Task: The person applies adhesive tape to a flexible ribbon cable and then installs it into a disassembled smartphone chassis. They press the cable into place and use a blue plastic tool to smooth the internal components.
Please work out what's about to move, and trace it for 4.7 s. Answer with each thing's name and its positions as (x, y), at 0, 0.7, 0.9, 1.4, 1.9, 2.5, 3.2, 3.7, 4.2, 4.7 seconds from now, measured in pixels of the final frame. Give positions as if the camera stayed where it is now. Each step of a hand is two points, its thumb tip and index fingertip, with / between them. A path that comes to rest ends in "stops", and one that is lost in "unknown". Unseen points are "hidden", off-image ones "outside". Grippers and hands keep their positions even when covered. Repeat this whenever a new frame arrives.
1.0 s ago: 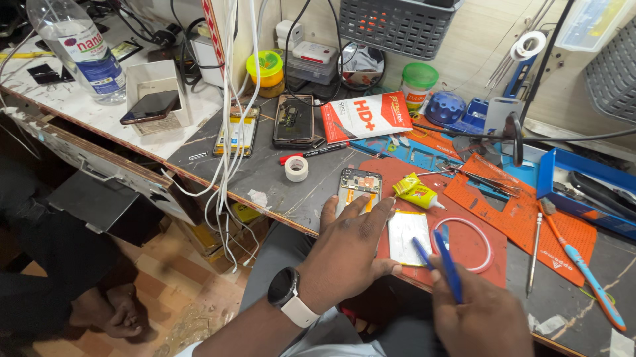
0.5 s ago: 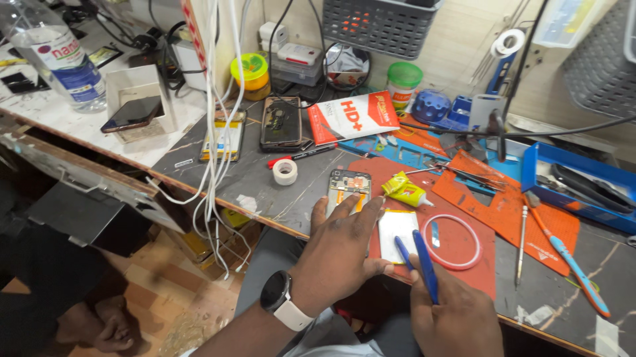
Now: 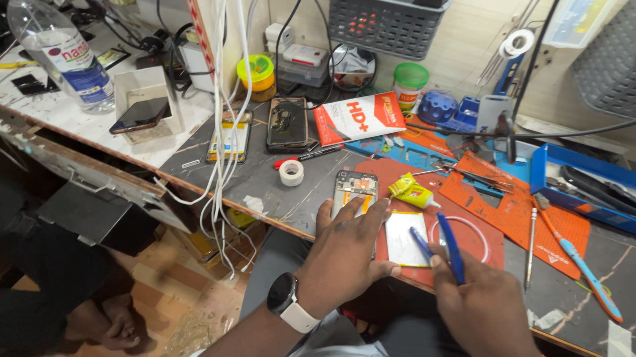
blue-handled cutting pliers: (441, 250) (420, 245) (417, 257) (422, 227) (427, 232) (461, 229) (565, 228) (590, 216) stops
thin red adhesive tape roll: (460, 242) (460, 242) (460, 242) (460, 242) (460, 242) (460, 242) (460, 242) (460, 242) (438, 203) (401, 151)
left hand: (398, 272)/(382, 200) (397, 272)/(381, 198) (398, 273)/(382, 197) (396, 272)/(384, 200) (398, 272)/(385, 203) (396, 269)/(384, 205) (397, 274)/(398, 220) (412, 278)/(412, 227) (425, 199)/(432, 180) (404, 133)/(404, 141)
right hand: (427, 267)/(430, 251) (421, 260)/(426, 255) (418, 262)/(420, 247) (421, 244)/(427, 243) (422, 247)/(421, 234) (433, 249)/(437, 249) (539, 246)/(564, 237) (481, 270)/(476, 247) (466, 206)/(442, 195) (416, 190)/(413, 176)

